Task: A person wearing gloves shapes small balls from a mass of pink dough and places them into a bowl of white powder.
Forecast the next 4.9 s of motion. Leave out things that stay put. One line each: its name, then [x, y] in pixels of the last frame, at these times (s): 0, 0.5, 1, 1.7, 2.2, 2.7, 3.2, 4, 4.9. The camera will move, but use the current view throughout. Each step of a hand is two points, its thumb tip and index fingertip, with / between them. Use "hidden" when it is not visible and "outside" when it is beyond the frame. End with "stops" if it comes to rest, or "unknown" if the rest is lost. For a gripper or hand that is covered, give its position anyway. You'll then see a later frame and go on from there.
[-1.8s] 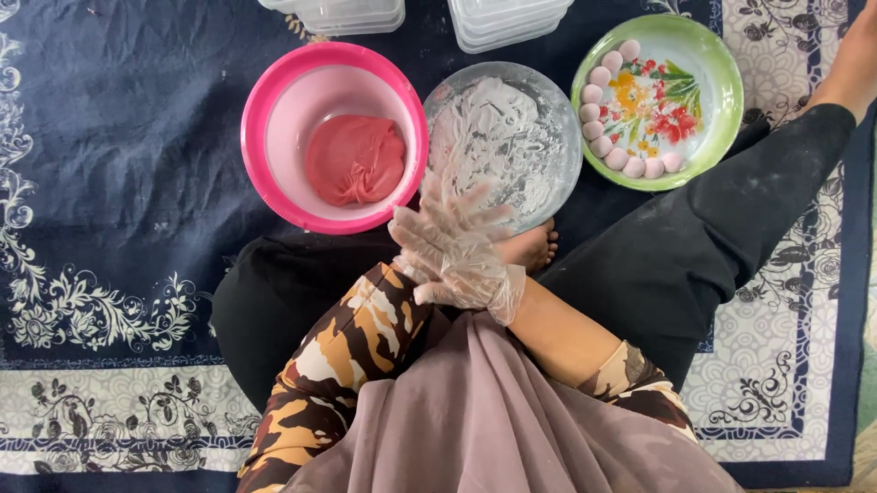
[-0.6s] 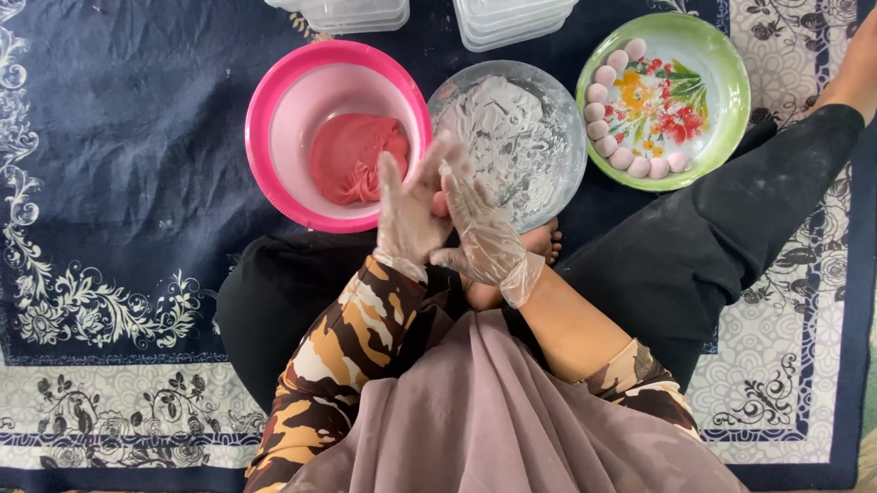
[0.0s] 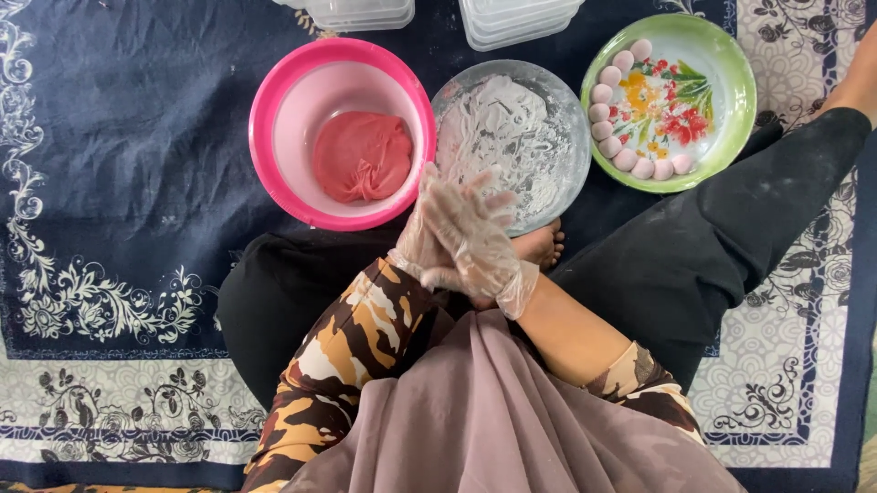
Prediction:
small pink dough ball: [425, 207] [411, 210] [416, 211] [423, 213] [437, 202] [425, 218] [444, 206] [424, 206] hidden
left hand: [418, 214]/[438, 149] [354, 152]/[414, 112] [396, 151]/[458, 140] [346, 155]/[411, 121] [381, 152]/[447, 136] [398, 150]/[461, 143] [376, 150]/[439, 132] [341, 157]/[401, 114] [373, 150]/[439, 127]
right hand: [416, 293]/[420, 201] [416, 313]/[412, 211] [424, 278]/[434, 178] [421, 282]/[420, 209] [426, 259]/[440, 179] [414, 289]/[405, 224] [434, 252]/[441, 185] [419, 274]/[417, 209] [413, 285]/[405, 223]

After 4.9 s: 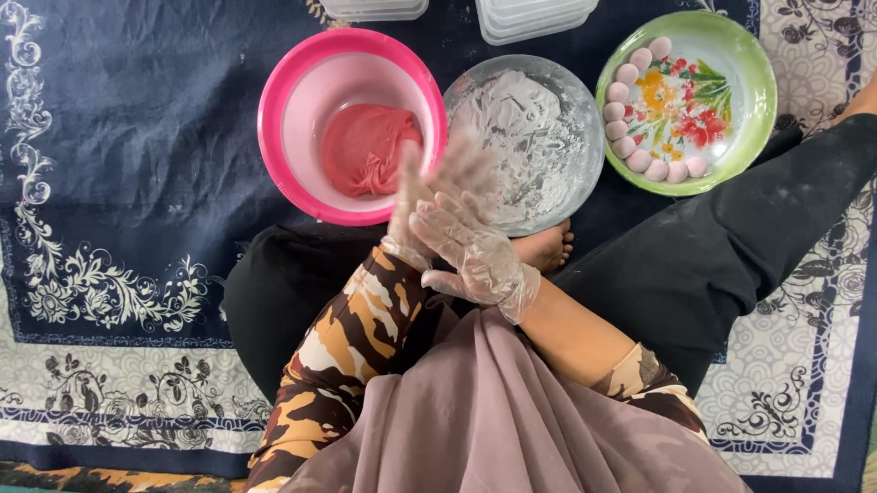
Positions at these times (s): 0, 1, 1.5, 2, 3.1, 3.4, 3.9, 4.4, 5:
small pink dough ball: hidden [461, 205] [489, 182] [514, 140] [521, 209] [505, 220] hidden hidden hidden
left hand: [386, 146]/[452, 123] [420, 154]/[472, 157] [421, 152]/[456, 152] [417, 148]/[447, 146] [433, 160]/[450, 156] stops
right hand: [421, 283]/[415, 220] [458, 223]/[460, 180] [486, 179]/[482, 167] [539, 146]/[552, 122] [523, 202]/[512, 182] [507, 222]/[506, 208] [534, 211]/[528, 193] [528, 200]/[520, 183] [525, 192]/[519, 188]

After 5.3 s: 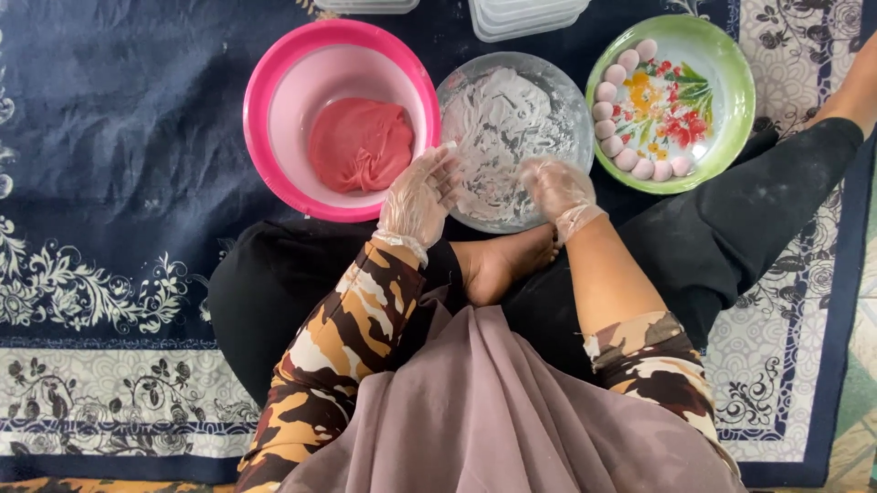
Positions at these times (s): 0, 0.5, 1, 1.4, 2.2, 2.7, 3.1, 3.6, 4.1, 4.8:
small pink dough ball: hidden [516, 171] [525, 188] [542, 179] [522, 164] [530, 168] [531, 172] [529, 166] hidden hidden
left hand: [429, 151]/[445, 148] [429, 152]/[445, 150] [430, 152]/[446, 148] [429, 151]/[445, 148] [448, 164]/[461, 162] [455, 167]/[467, 169] [453, 168]/[466, 170] [454, 169]/[467, 170] [450, 166]/[469, 173] [442, 164]/[458, 152]
right hand: [532, 177]/[523, 167] [516, 185]/[522, 174] [521, 198]/[523, 191] [546, 186]/[541, 171] [523, 171]/[518, 164] [527, 164]/[520, 151] [527, 160]/[522, 158] [520, 170]/[519, 154] [451, 216]/[448, 174] [454, 234]/[458, 163]

